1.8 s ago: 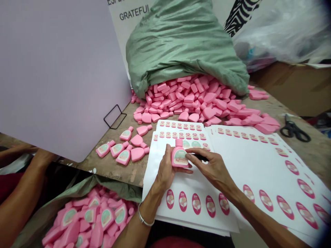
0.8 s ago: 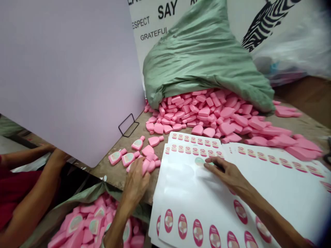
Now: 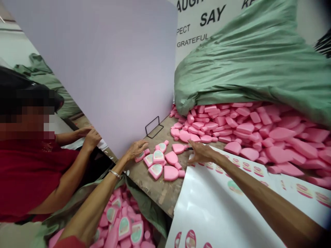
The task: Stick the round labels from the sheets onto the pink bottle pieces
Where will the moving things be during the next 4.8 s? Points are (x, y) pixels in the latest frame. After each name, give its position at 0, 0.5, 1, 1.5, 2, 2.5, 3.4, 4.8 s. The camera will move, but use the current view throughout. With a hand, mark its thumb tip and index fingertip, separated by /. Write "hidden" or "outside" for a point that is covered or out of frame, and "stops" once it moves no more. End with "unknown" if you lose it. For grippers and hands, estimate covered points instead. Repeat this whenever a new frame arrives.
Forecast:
black tweezers: (190, 148) (161, 164) (186, 175) (220, 189) (211, 187) (251, 201) (285, 205) (255, 187)
bunch of labelled pink bottles: (162, 160) (146, 176) (118, 221) hidden hidden hidden hidden hidden
pink bottle piece: hidden hidden hidden hidden hidden (189, 137) (228, 188) (231, 185)
white label sheet: (228, 210) (228, 210) (228, 210) (243, 222) (234, 208) (226, 209) (238, 224) (238, 224)
left hand: (149, 143)/(151, 143) (153, 153)/(157, 153) unknown
right hand: (188, 163)/(187, 145) (161, 178)/(162, 164) (140, 229)/(138, 199) (216, 192)/(220, 181) (210, 188)/(212, 175) (242, 199)/(241, 188) (271, 199)/(265, 196) (251, 184)/(250, 187)

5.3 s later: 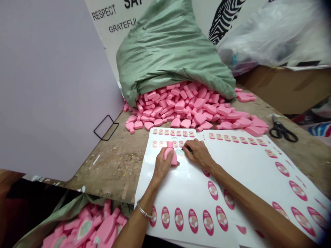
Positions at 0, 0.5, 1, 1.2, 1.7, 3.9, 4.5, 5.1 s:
black tweezers: (188, 149) (188, 147) (187, 149) (188, 150) (189, 156) (179, 119) (202, 143) (201, 151)
pink bottle piece: (171, 155) (171, 154) (170, 155) (171, 155) (171, 157) (122, 151) (114, 154) (114, 154)
pink bottle piece: hidden hidden hidden hidden hidden (175, 121) (175, 158) (185, 156)
left hand: (174, 149)/(174, 150) (175, 149)/(173, 150) (174, 149)/(173, 150) (174, 148)/(173, 150) (160, 148)/(175, 151) (125, 150)/(111, 144) (181, 152)/(180, 153) (190, 148)/(187, 150)
right hand: (185, 148)/(185, 149) (184, 148)/(185, 148) (182, 150)/(184, 150) (183, 150)/(187, 150) (178, 155)/(175, 152) (173, 120)/(178, 122) (198, 143)/(198, 145) (198, 150)/(199, 152)

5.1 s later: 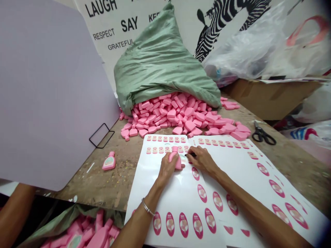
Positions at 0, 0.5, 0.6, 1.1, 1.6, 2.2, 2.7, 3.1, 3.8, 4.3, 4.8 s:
black tweezers: (191, 155) (189, 157) (192, 156) (192, 155) (185, 158) (189, 152) (180, 161) (172, 168) (200, 167) (220, 160) (240, 153)
pink bottle piece: (175, 160) (174, 160) (174, 159) (173, 159) (170, 160) (170, 162) (158, 170) (154, 173) (113, 164) stops
white label sheet: (173, 183) (173, 183) (173, 183) (173, 183) (173, 183) (173, 183) (173, 183) (173, 183) (172, 181) (201, 178) (238, 175)
left hand: (179, 152)/(178, 155) (179, 152)/(178, 154) (177, 152)/(177, 155) (163, 148)/(177, 154) (158, 149)/(175, 154) (177, 165)/(176, 159) (155, 168)/(162, 168) (143, 166)/(152, 168) (125, 164)/(125, 159) (141, 175)/(136, 168) (172, 198)/(168, 178)
right hand: (188, 154)/(189, 157) (185, 157)/(188, 157) (186, 156)/(190, 156) (184, 154)/(183, 153) (175, 157)/(175, 157) (175, 159)/(181, 147) (169, 164)/(171, 155) (161, 177)/(165, 162) (188, 166)/(200, 171) unknown

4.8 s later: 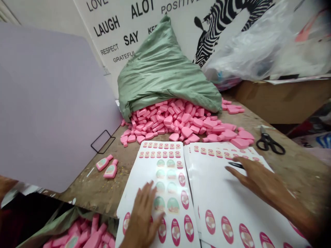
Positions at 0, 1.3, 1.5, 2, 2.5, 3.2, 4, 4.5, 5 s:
black tweezers: (236, 165) (168, 191) (159, 195) hidden hidden (200, 176) (279, 183) (282, 182) (284, 181)
pink bottle piece: hidden (155, 185) (142, 193) outside outside (124, 185) (122, 189) (193, 214) (164, 206)
white label sheet: (233, 189) (224, 185) (224, 185) (224, 185) (224, 185) (240, 194) (228, 188) (231, 184) (227, 183)
white label sheet: (161, 186) (151, 183) (151, 183) (157, 184) (161, 184) (154, 186) stops
left hand: (158, 208)/(156, 187) (155, 196)/(153, 174) (145, 198)/(146, 183) (24, 173)/(43, 177) (130, 234)/(137, 225) (126, 184)/(131, 176) (128, 190)/(130, 180) (201, 217)/(199, 211) (171, 207)/(172, 199)

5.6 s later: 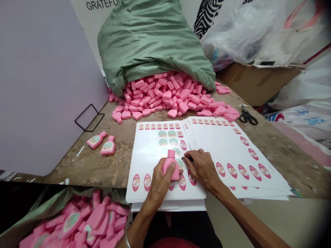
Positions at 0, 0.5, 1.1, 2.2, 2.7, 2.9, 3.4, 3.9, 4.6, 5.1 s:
black tweezers: (188, 158) (185, 165) (189, 160) (189, 164) (186, 164) (185, 163) (177, 160) (174, 112) (180, 155) (176, 161)
pink bottle piece: (171, 167) (172, 166) (172, 166) (169, 166) (168, 166) (166, 165) (164, 177) (117, 153) (126, 141) (126, 141)
pink bottle piece: (172, 113) (172, 113) (172, 113) (172, 113) (172, 113) (172, 113) (172, 113) (171, 114) (150, 165) (156, 171)
right hand: (186, 158)/(186, 158) (183, 162)/(184, 165) (184, 159)/(186, 161) (176, 162)/(173, 159) (173, 163)/(172, 160) (173, 163)/(172, 159) (168, 162)/(166, 153) (168, 113)/(175, 113) (176, 154)/(176, 150) (173, 161)/(175, 164)

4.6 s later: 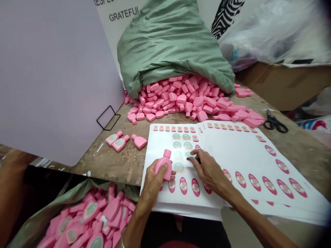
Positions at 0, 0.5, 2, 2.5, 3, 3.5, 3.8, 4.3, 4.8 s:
black tweezers: (194, 158) (190, 165) (187, 174) (196, 164) (192, 156) (205, 139) (204, 114) (192, 168) (201, 151)
pink bottle piece: (164, 166) (169, 173) (167, 174) (166, 174) (171, 171) (144, 163) (134, 159) (131, 159) (131, 159)
pink bottle piece: hidden (201, 116) (201, 116) (201, 116) (201, 116) (201, 116) (201, 116) (180, 160) (181, 161)
left hand: (168, 161)/(171, 163) (172, 167)/(173, 166) (157, 164)/(171, 170) (173, 174)/(176, 168) (165, 165)/(180, 168) unknown
right hand: (190, 157)/(190, 154) (187, 164)/(189, 168) (178, 174)/(176, 168) (179, 169)/(184, 155) (178, 160)/(181, 148) (194, 140)/(193, 135) (198, 111)/(204, 114) (182, 171)/(182, 161) (200, 150)/(199, 151)

